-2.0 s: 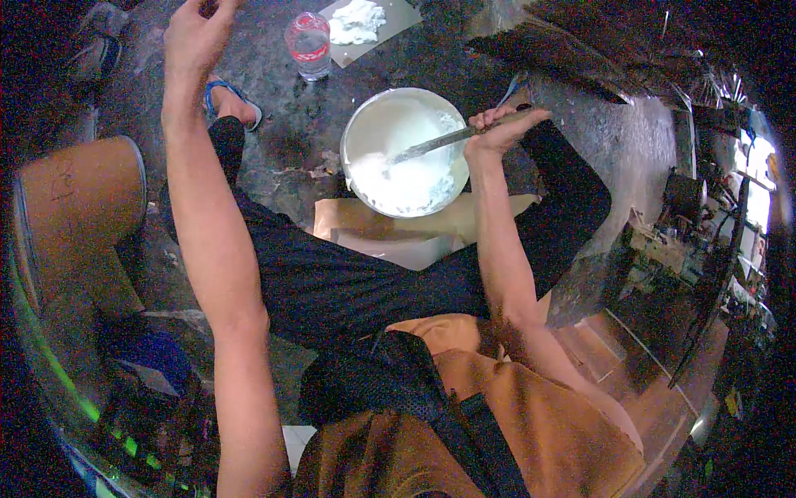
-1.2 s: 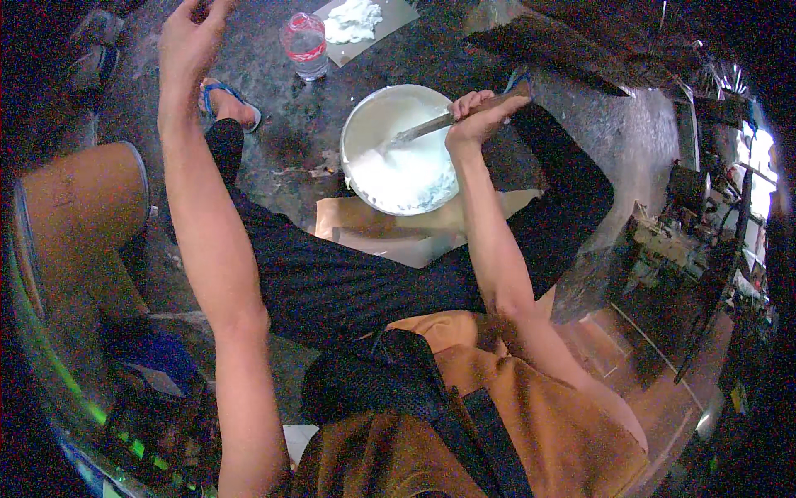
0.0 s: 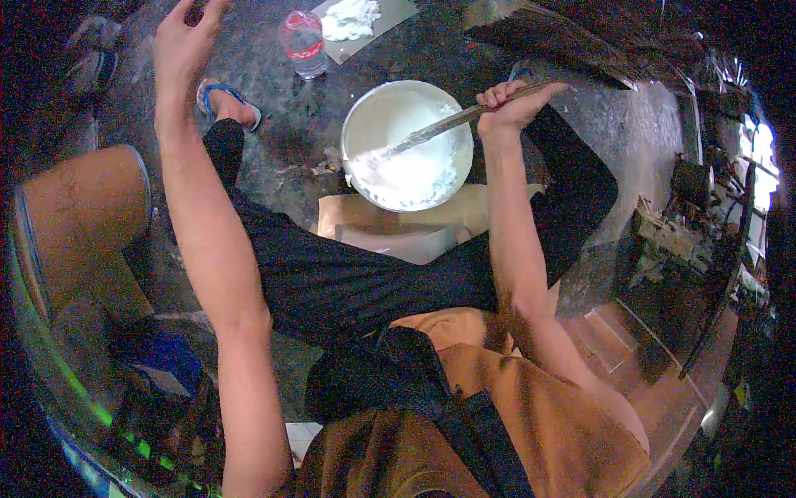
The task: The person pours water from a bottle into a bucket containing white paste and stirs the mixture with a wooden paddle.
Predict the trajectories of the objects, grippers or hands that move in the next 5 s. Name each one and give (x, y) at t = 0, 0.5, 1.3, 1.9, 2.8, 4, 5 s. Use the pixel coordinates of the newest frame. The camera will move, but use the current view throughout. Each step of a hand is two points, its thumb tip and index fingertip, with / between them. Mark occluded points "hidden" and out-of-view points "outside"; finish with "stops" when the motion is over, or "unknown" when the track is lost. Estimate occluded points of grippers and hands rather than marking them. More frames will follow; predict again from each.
long wooden stirring paddle: (463, 117) (470, 118) (493, 112) (480, 127) (469, 127) (476, 131) (470, 126)
left hand: outside outside outside outside (196, 2)/(203, 2) outside outside
right hand: (567, 91)/(515, 90) (588, 100)/(537, 93) (624, 92)/(571, 85) (581, 104)/(534, 105) (576, 115)/(529, 111) (582, 118)/(541, 112) (571, 109)/(526, 108)

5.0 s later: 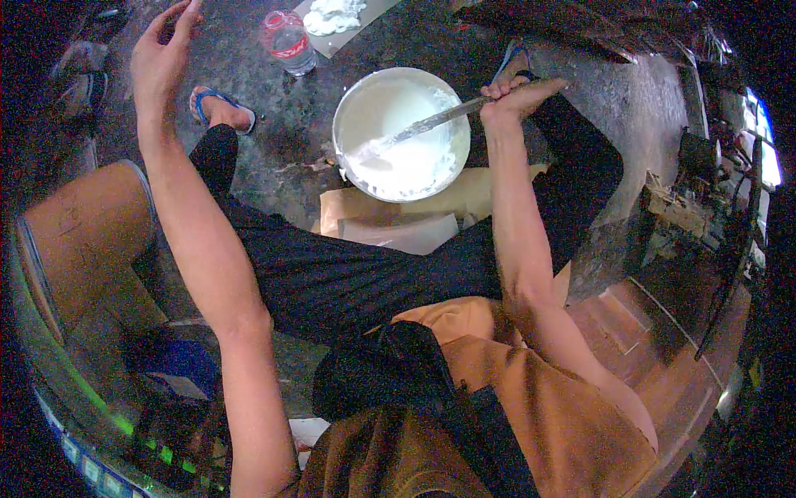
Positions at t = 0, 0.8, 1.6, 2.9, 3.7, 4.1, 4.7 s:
long wooden stirring paddle: (463, 110) (480, 105) (464, 107) (460, 107) (477, 107) (463, 109) (472, 113)
right hand: (568, 84)/(520, 86) (586, 67)/(534, 63) (565, 80)/(513, 86) (574, 88)/(520, 84) (589, 82)/(540, 80) (568, 87)/(521, 86) (589, 84)/(544, 74)

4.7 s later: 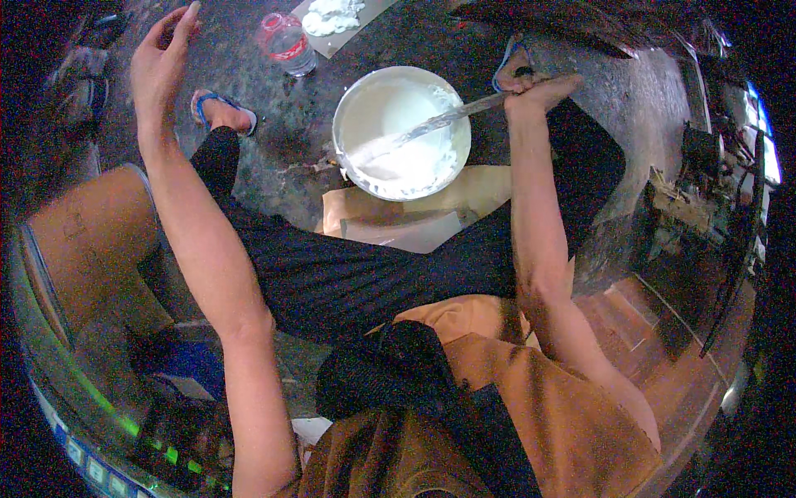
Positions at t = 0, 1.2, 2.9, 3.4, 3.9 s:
long wooden stirring paddle: (470, 110) (476, 106) outside outside outside
left hand: (196, 9)/(188, 8) (197, 9)/(190, 10) (172, 103)/(157, 93) (230, 143)/(207, 127) (223, 85)/(209, 75)

